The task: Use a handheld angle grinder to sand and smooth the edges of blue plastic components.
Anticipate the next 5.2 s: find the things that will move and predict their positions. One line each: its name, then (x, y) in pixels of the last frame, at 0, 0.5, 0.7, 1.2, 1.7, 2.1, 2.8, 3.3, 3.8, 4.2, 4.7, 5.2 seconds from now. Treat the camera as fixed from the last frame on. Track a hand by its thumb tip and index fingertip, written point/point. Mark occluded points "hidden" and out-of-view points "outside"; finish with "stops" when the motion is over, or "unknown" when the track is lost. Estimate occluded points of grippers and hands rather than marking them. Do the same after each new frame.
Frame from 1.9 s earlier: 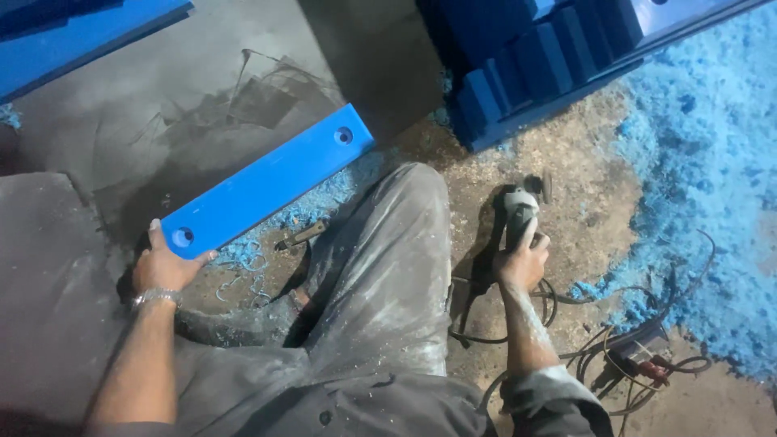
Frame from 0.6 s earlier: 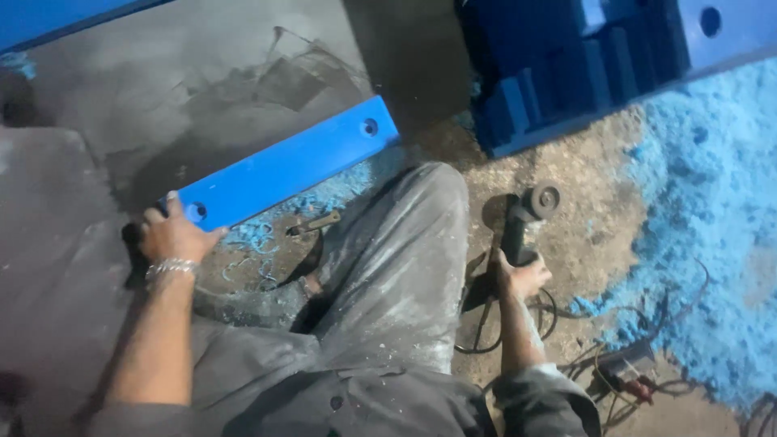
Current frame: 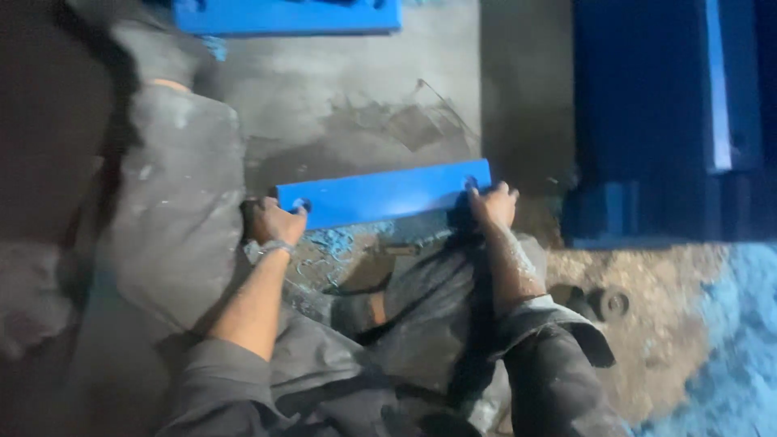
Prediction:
blue plastic bar with two holes: (384, 194) (387, 197) (383, 202) (366, 83) outside outside hidden hidden hidden hidden hidden hidden
blue plastic bar with two holes: outside outside outside outside outside outside outside outside (772, 234) (575, 256) (432, 202) (427, 198)
left hand: (299, 203)/(277, 204) (293, 193)/(273, 193) (284, 192)/(264, 189) (201, 61)/(169, 54) (270, 65)/(271, 60) (374, 219)/(374, 214) (470, 268)/(470, 258) (520, 305)/(516, 294) (627, 271)/(628, 264) (515, 288)/(516, 274) (330, 197)/(325, 186) (328, 190)/(320, 182)
right hand: (468, 184)/(499, 188) (476, 198)/(483, 217) (476, 204)/(489, 211) (512, 102)/(499, 94) (504, 88)/(498, 84) (542, 265)/(532, 255) (774, 249)/outside outside (623, 303)/(682, 296) (652, 344)/(643, 338) (513, 200)/(503, 199) (480, 183)/(475, 197)

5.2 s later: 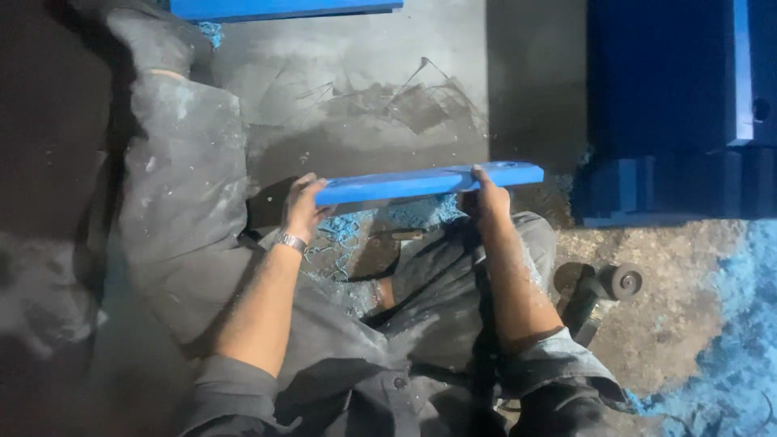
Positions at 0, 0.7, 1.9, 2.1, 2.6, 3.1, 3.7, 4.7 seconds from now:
handheld angle grinder: (592, 303) (597, 307) (632, 266) (635, 235) (560, 221) (550, 215) (523, 218) (486, 220)
blue plastic bar with two holes: (425, 183) (414, 174) (416, 175) (414, 173) (408, 183) (392, 185) (386, 192) (393, 189)
left hand: (322, 183)/(313, 175) (309, 181)/(297, 174) (384, 193)/(395, 169) (382, 180)/(393, 163) (373, 199)/(369, 181) (363, 204)/(357, 188) stops
right hand: (475, 169)/(471, 182) (566, 325)/(601, 337) (616, 319)/(593, 283) (623, 304)/(594, 243) (536, 244)/(545, 231) (528, 234)/(567, 201) (505, 238)/(549, 204) (473, 244)/(514, 207)

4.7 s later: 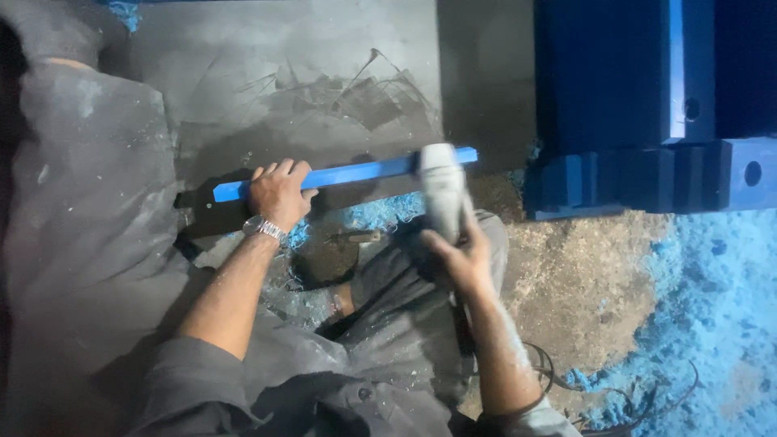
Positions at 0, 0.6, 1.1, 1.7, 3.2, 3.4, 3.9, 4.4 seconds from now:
handheld angle grinder: (444, 206) (507, 199) (472, 200) (449, 205) (343, 207) (372, 202) (305, 219) (388, 210)
blue plastic bar with two holes: (347, 174) (340, 170) (366, 163) (388, 160) (404, 151) (407, 154) (409, 155) (398, 156)
left hand: (314, 192)/(304, 177) (308, 191)/(298, 176) (280, 189)/(271, 170) (296, 186)/(280, 169) (294, 177)/(283, 154) (287, 169)/(290, 153) (294, 180)/(285, 154) (291, 176)/(284, 159)
right hand: (431, 232)/(472, 194) (486, 214)/(519, 187) (456, 225)/(489, 188) (433, 229)/(472, 186) (334, 252)/(359, 195) (359, 241)/(392, 189) (301, 261)/(326, 199) (371, 243)/(399, 195)

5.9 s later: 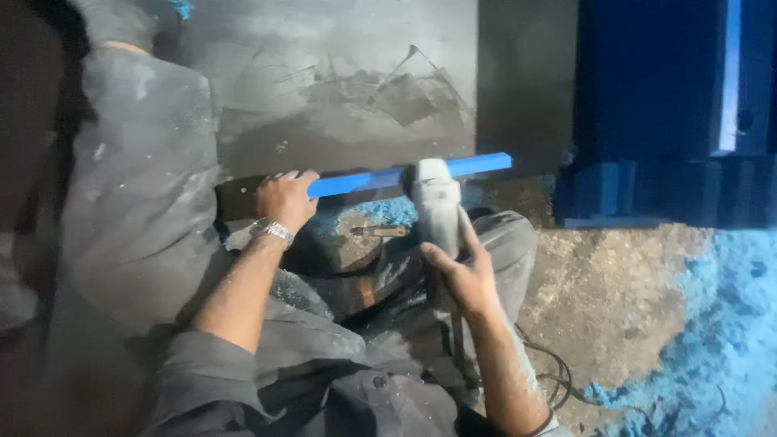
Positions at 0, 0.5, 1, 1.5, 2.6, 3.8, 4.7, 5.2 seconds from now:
handheld angle grinder: (438, 221) (559, 222) (571, 286) (566, 297) (515, 306) (526, 303) (478, 310) (448, 318)
blue plastic bar with two holes: (391, 177) (388, 179) (376, 179) (416, 102) (374, 172) (381, 165) (373, 163) (380, 164)
left hand: (312, 193)/(314, 182) (319, 199)/(314, 183) (405, 189)/(405, 170) (361, 124)/(351, 99) (380, 226)/(389, 187) (404, 208)/(397, 182) (411, 216)/(400, 182) (415, 221)/(400, 186)
right hand: (423, 250)/(453, 206) (542, 230)/(558, 208) (553, 326)/(546, 293) (545, 345)/(541, 301) (471, 368)/(531, 297) (471, 362)/(528, 300) (440, 381)/(484, 308) (427, 383)/(472, 312)

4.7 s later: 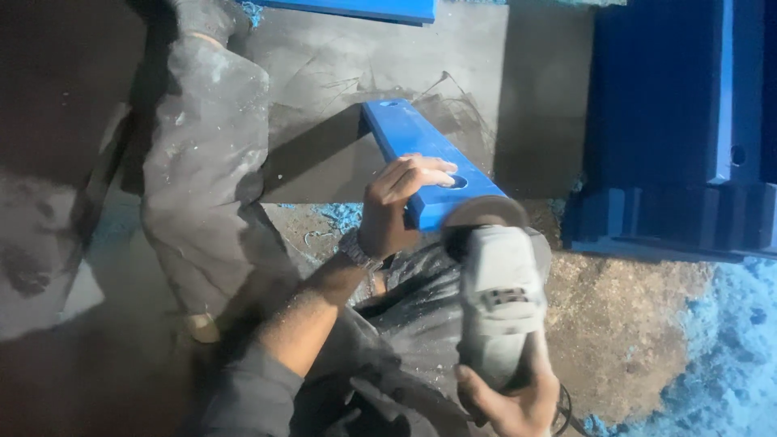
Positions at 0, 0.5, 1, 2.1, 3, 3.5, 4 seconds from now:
handheld angle grinder: (501, 310) (473, 314) (534, 333) (525, 359) (572, 353) (549, 305) (509, 262)
blue plastic bar with two holes: (427, 161) (433, 164) (426, 169) (421, 179) (420, 173) (450, 92) (442, 45)
left hand: (454, 211)/(449, 180) (457, 216)/(448, 183) (451, 234)/(446, 191) (434, 225)/(440, 211) (427, 228)/(443, 222) (420, 93)/(455, 46) (464, 36)/outside
right hand: (462, 372)/(506, 309) (450, 373)/(495, 311) (500, 393)/(550, 334) (506, 424)/(547, 360) (545, 404)/(580, 343) (529, 343)/(568, 299) (498, 292)/(512, 255)

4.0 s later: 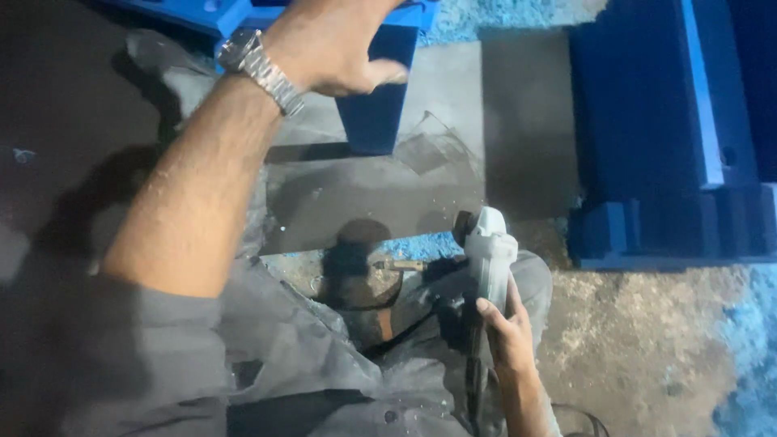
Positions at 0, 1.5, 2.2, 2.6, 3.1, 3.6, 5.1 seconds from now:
handheld angle grinder: (489, 273) (480, 268) (514, 251) (525, 237) (523, 237) (520, 231) (507, 231)
blue plastic bar with two holes: (376, 85) (377, 194) (365, 205) (377, 208) stops
left hand: (395, 74)/(403, 2) (292, 216)/(284, 196) (365, 220)/(366, 202) (379, 218)/(374, 207) (378, 214)/(373, 204) stops
right hand: (479, 304)/(495, 266) (469, 299)/(487, 271) (492, 280)/(534, 243) (502, 262)/(546, 226) (502, 262)/(544, 229) (499, 256)/(538, 220) (484, 252)/(518, 220)

